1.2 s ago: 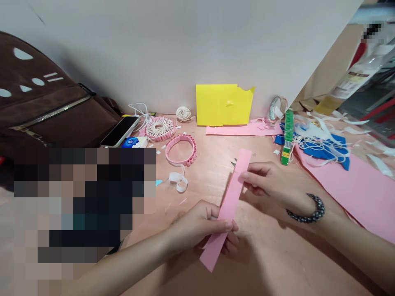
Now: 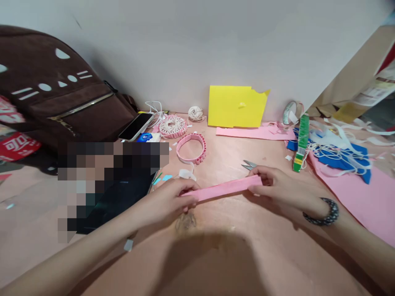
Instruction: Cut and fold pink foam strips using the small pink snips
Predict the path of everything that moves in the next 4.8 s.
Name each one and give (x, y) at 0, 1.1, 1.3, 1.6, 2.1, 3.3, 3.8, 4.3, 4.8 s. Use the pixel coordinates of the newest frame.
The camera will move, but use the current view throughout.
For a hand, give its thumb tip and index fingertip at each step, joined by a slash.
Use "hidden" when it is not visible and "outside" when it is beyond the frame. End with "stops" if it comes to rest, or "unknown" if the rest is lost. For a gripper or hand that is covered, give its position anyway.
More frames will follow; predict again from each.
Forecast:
folded pink foam strip: (221, 190) (226, 195) (227, 195) (231, 189) (215, 197) (227, 192) (216, 178) (217, 186) (215, 183)
left hand: (201, 201)/(200, 206) (221, 248)/(218, 203) (221, 247)/(219, 202) (223, 260)/(218, 204) (223, 258)/(216, 203) (211, 238)/(216, 198) (208, 215)/(204, 183) (208, 219)/(207, 188) (208, 217)/(205, 186)
right hand: (248, 191)/(248, 188) (251, 185)/(253, 183) (246, 193)/(247, 194) (222, 208)/(222, 213) (219, 206)/(220, 206) outside outside outside outside

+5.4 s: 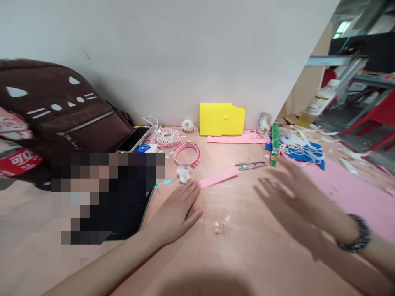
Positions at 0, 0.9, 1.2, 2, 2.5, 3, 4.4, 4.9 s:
folded pink foam strip: (210, 181) (204, 189) (203, 189) (211, 187) (211, 188) (214, 184) (210, 207) (211, 207)
left hand: (201, 212)/(201, 187) (207, 226)/(203, 198) (203, 229)/(198, 201) (214, 234)/(209, 196) (226, 243)/(213, 195) (222, 243)/(214, 194) (204, 209)/(195, 211) (188, 194)/(180, 198)
right hand: (272, 192)/(260, 173) (217, 225)/(207, 195) (217, 224)/(207, 194) (219, 211)/(211, 194) (217, 193)/(218, 192) (232, 182)/(234, 182) (224, 259)/(208, 220) (221, 267)/(208, 224)

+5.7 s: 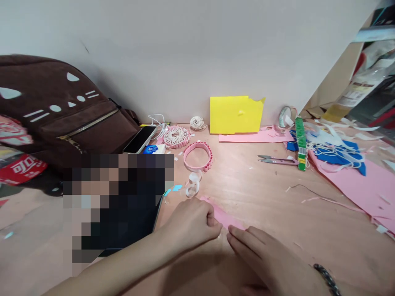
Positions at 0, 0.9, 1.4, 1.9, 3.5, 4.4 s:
folded pink foam strip: (231, 222) (229, 222) (228, 222) (227, 222) (241, 202) (236, 213)
left hand: (213, 224)/(207, 231) (208, 218)/(204, 228) (160, 201)/(160, 198) (130, 204)/(140, 186) (213, 248)/(217, 223) (236, 265)/(244, 243)
right hand: outside/(226, 243) (243, 291)/(226, 243) outside/(229, 244) (246, 292)/(230, 247) (233, 217)/(226, 216) (247, 216)/(233, 212)

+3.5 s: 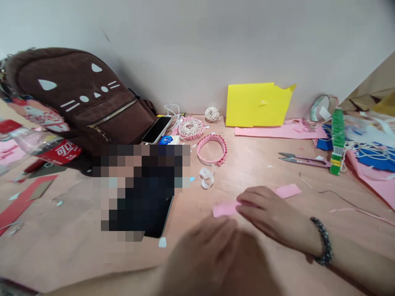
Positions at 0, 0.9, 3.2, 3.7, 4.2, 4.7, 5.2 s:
folded pink foam strip: (256, 201) (249, 210) (248, 208) (252, 205) (253, 210) (239, 204) (222, 212)
small pink snips: (304, 160) (304, 160) (304, 160) (304, 160) (304, 160) (304, 160) (295, 157)
left hand: (224, 243)/(229, 219) (245, 261)/(255, 242) unknown
right hand: (246, 216)/(239, 213) (261, 215)/(246, 210) (299, 189)/(297, 191) (264, 207)/(258, 198) (265, 202)/(263, 208) (254, 227)/(261, 233) (287, 158)/(289, 155)

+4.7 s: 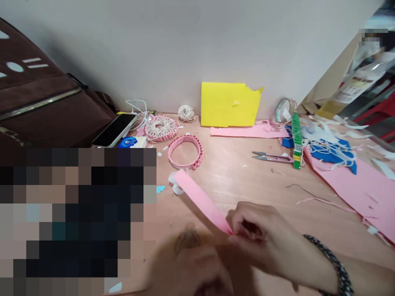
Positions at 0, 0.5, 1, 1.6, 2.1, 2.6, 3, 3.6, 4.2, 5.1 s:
folded pink foam strip: (216, 215) (197, 229) (185, 219) (177, 237) (176, 252) (173, 267) (175, 275) (192, 241) (187, 254) (185, 255)
small pink snips: (272, 158) (266, 158) (276, 220) (250, 243) (252, 249) (254, 254) (258, 259) (274, 229) (255, 265) (253, 275)
left hand: (229, 290)/(229, 286) (220, 234)/(215, 235) (214, 226)/(215, 244) (219, 237)/(217, 236) (225, 247)/(226, 251) (219, 252)/(223, 261) (221, 255)/(225, 262) (225, 249)/(220, 266) (229, 255)/(231, 278) (231, 264)/(239, 290)
right hand: (232, 241)/(240, 246) (259, 159)/(261, 155) (267, 224)/(269, 210) (244, 251)/(243, 237) (245, 256)/(245, 239) (249, 259)/(248, 240) (254, 262)/(253, 247) (270, 231)/(264, 225) (241, 272)/(246, 251) (241, 278)/(243, 258)

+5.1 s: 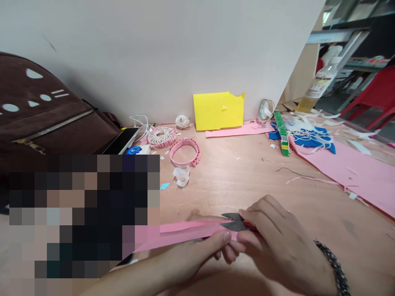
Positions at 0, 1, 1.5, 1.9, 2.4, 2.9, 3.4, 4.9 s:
folded pink foam strip: (191, 231) (209, 241) (198, 219) (206, 232) (235, 197) (221, 205) (223, 189) (221, 197)
small pink snips: (243, 223) (249, 226) (252, 231) (252, 234) (239, 218) (226, 203) (214, 188) (212, 197)
left hand: (231, 231)/(241, 256) (235, 242)/(256, 256) (204, 208)/(225, 243) (216, 219)/(232, 245) (208, 202)/(222, 226) (207, 199)/(210, 210) (202, 196)/(208, 207) (208, 197)/(219, 222)
right hand: (238, 237)/(239, 221) (245, 245)/(239, 223) (249, 225)/(251, 231) (250, 225)/(253, 233) unknown

